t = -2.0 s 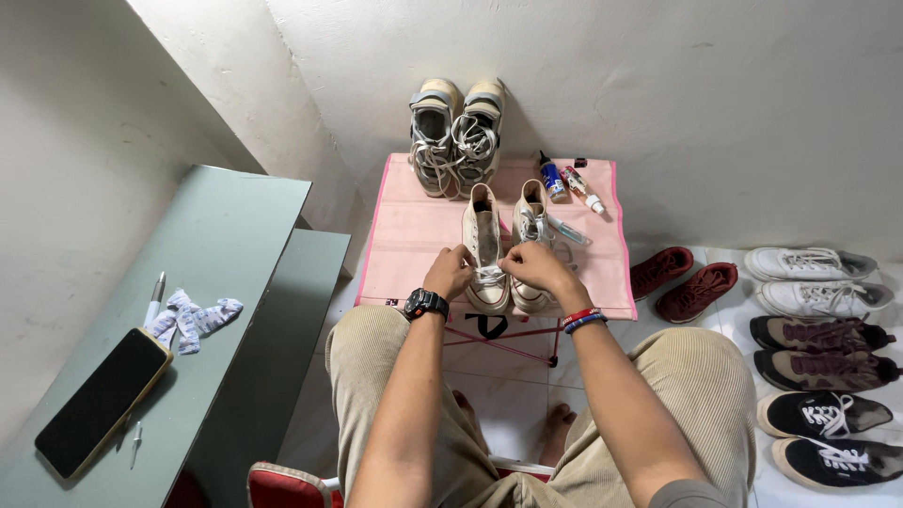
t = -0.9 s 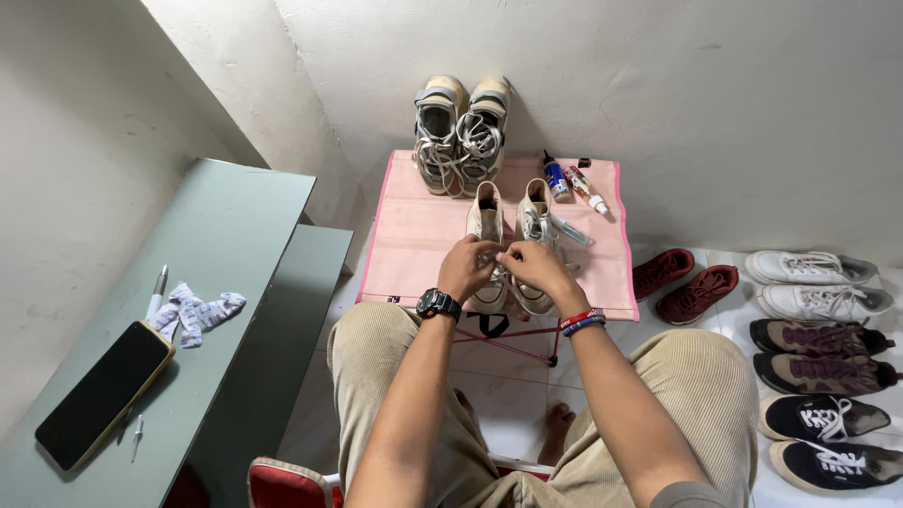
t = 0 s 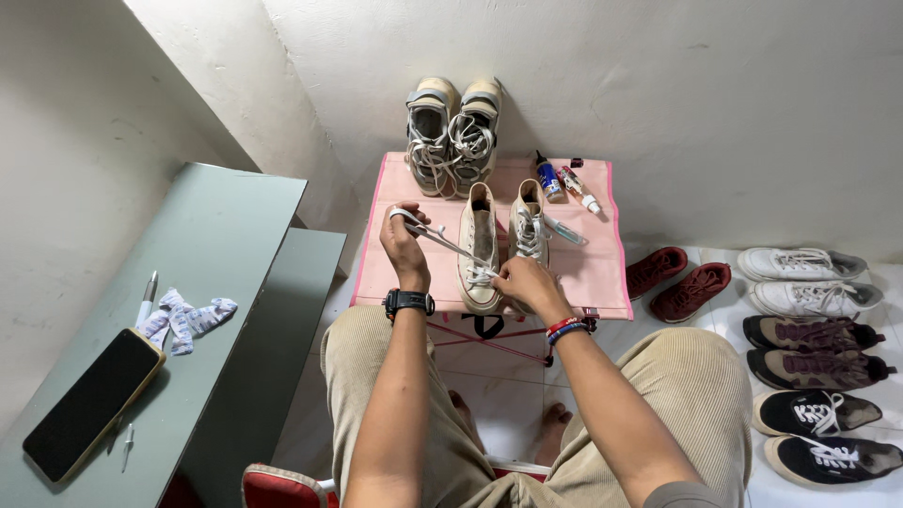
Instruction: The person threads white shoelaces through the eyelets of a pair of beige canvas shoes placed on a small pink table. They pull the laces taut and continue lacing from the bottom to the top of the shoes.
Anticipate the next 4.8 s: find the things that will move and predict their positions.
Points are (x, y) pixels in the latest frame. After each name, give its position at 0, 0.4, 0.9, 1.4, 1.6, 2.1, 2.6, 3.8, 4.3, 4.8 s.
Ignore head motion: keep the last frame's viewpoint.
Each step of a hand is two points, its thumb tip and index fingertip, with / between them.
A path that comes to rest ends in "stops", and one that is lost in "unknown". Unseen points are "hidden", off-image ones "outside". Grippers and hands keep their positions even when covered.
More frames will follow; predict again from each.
white shoelace: (468, 258) (475, 261) (480, 266) (484, 266) (484, 265) (494, 265) (499, 266) (484, 265) stops
left hand: (401, 211)/(416, 206) (360, 208)/(365, 198) (456, 240)/(447, 244) (464, 255)/(462, 257) (464, 256)/(458, 256) (484, 252)/(490, 255) (493, 258)/(490, 261) (468, 232)/(471, 241) (456, 208)/(467, 219) (461, 265)/(463, 269)
right hand: (491, 281)/(499, 285) (522, 239)/(531, 255) (535, 228)/(530, 209) (513, 258)/(508, 255) (514, 262)/(507, 249) (507, 257)/(503, 253) (510, 251)/(501, 246) (513, 262)/(507, 252) (510, 256)/(508, 246) (505, 266)/(504, 248)

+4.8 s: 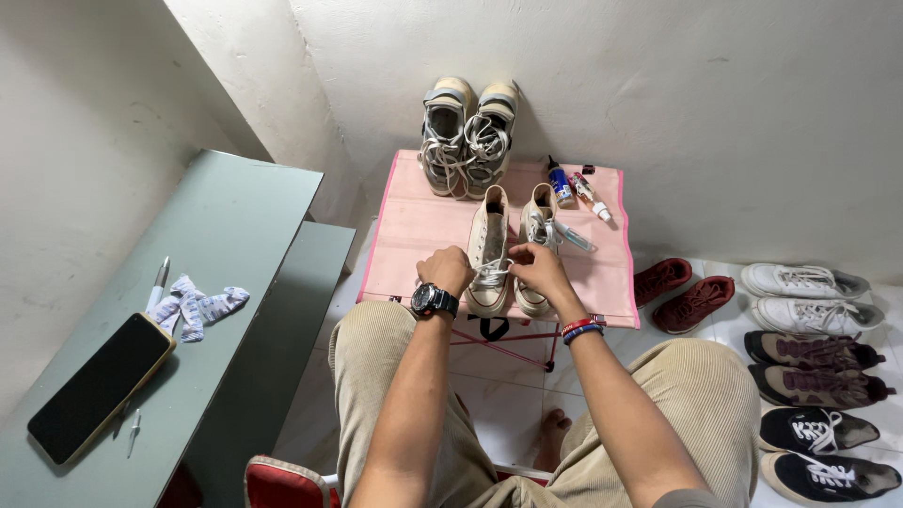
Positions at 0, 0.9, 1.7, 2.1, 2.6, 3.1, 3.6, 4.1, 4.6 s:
white shoelace: (491, 270) (491, 267) (499, 268) (499, 266) (495, 267) (489, 267) (509, 256) (497, 267) (487, 266)
left hand: (468, 267)/(469, 271) (473, 247)/(470, 252) (493, 263)/(497, 258) (493, 256)/(491, 255) (483, 252)/(478, 256) (488, 233)/(477, 248) (484, 270)/(479, 268) (479, 241)/(485, 240) (488, 223)/(498, 217)
right hand: (511, 269)/(511, 251) (508, 270)/(510, 261) (510, 263)/(507, 266) (512, 258)/(507, 255) (515, 261)/(498, 255) (493, 255)/(491, 248) (598, 178)/(593, 185) (543, 249)/(561, 220) (489, 244)/(482, 245)

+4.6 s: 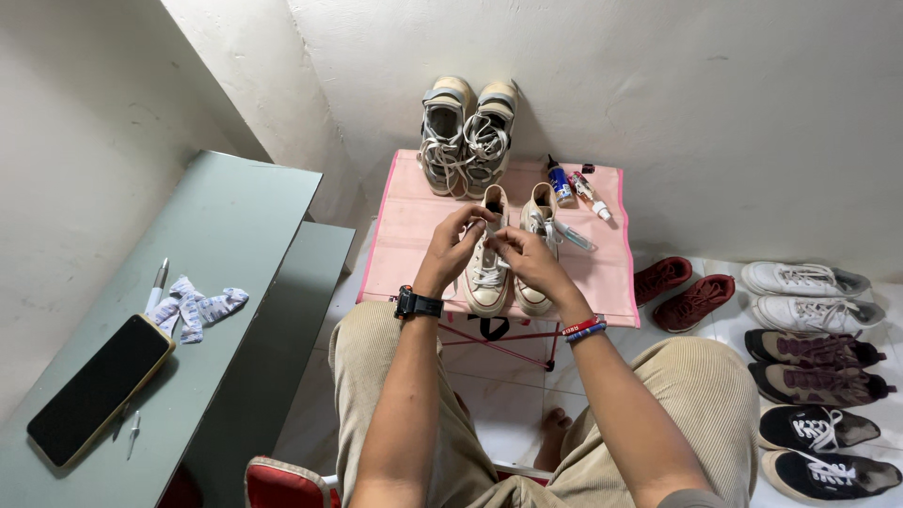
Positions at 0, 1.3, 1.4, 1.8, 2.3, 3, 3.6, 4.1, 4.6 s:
left hand: (489, 221)/(499, 215) (452, 235)/(454, 224) (452, 235)/(444, 222) (453, 240)/(454, 244) (463, 255)/(465, 255) (469, 256)/(471, 257) (479, 257)/(470, 259) stops
right hand: (490, 242)/(482, 243) (518, 239)/(521, 268) (515, 258)/(522, 276) (514, 259)/(517, 264) (494, 269)/(485, 263) (487, 268)/(483, 250) (485, 266)/(483, 268) (522, 255)/(516, 258) (530, 275)/(530, 271)

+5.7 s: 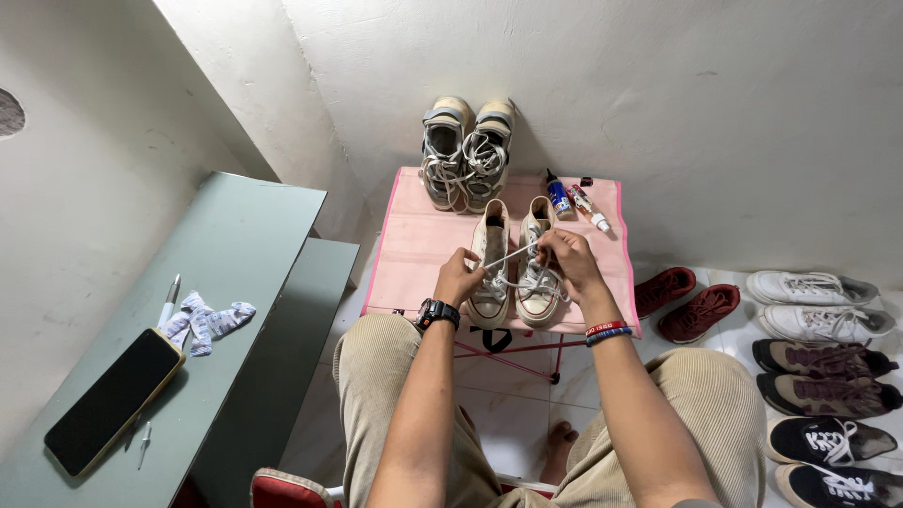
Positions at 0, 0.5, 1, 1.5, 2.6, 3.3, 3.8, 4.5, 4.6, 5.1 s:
left hand: (487, 270)/(479, 263) (479, 271)/(471, 275) (474, 264)/(473, 268) (492, 273)/(502, 263) (504, 272)/(510, 263) (461, 236)/(460, 246) (420, 239)/(393, 216) (481, 279)/(483, 277) stops
right hand: (539, 240)/(537, 243) (569, 226)/(571, 238) (501, 276)/(505, 279) (507, 274)/(513, 283) (507, 267)/(507, 270) (544, 243)/(556, 267) (561, 237)/(564, 225) (503, 284)/(496, 282) (505, 283)/(499, 280) (513, 282)/(508, 281)

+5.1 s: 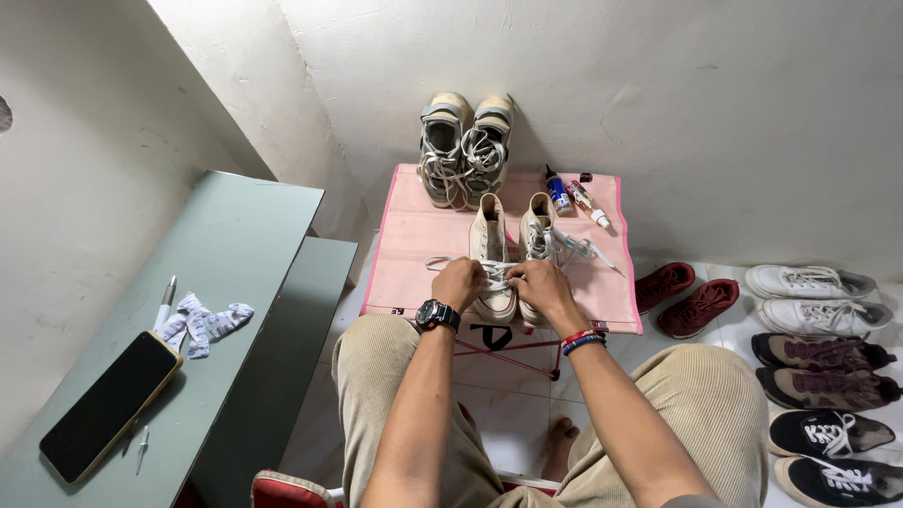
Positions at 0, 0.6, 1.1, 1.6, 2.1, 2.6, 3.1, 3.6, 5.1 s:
white shoelace: (495, 272) (494, 272) (494, 276) (494, 274) (494, 270) (497, 270) (517, 261) (512, 260) (504, 269)
left hand: (482, 281)/(483, 279) (486, 276)/(489, 275) (478, 270)/(478, 260) (474, 265)/(470, 264) (457, 267)/(458, 263) (445, 262)/(454, 260) (521, 255)/(533, 247) (516, 250)/(522, 244) (494, 263)/(500, 259)
right hand: (512, 281)/(507, 280) (499, 281)/(498, 276) (507, 271)/(506, 265) (517, 270)/(515, 268) (532, 261)/(529, 260) (554, 255)/(562, 272) (550, 230)/(559, 250) (574, 261)/(575, 266) (519, 260)/(515, 256)

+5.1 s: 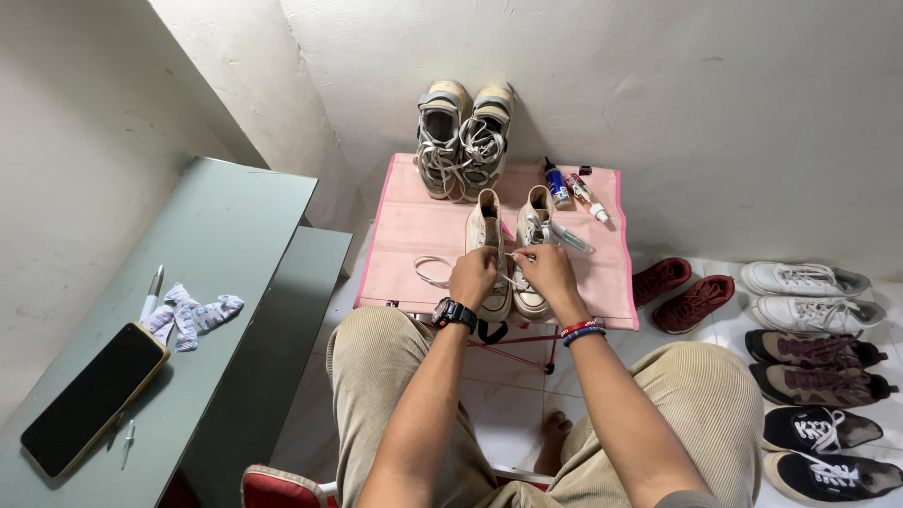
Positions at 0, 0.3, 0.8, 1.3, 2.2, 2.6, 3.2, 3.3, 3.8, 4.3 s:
left hand: (492, 258)/(498, 253) (491, 258)/(498, 253) (493, 259)/(498, 259) (485, 251)/(480, 252) (459, 265)/(434, 268) (468, 230)/(472, 239) (496, 234)/(499, 245) (497, 235)/(501, 243) (481, 262)/(476, 254) (479, 254)/(470, 250)
right hand: (518, 255)/(513, 251) (517, 250)/(513, 247) (509, 252)/(508, 249) (515, 259)/(513, 256) (511, 257)/(509, 244) (509, 260)/(504, 244) (493, 257)/(495, 255) (497, 254)/(497, 257) (569, 198)/(577, 244) (532, 253)/(538, 246)

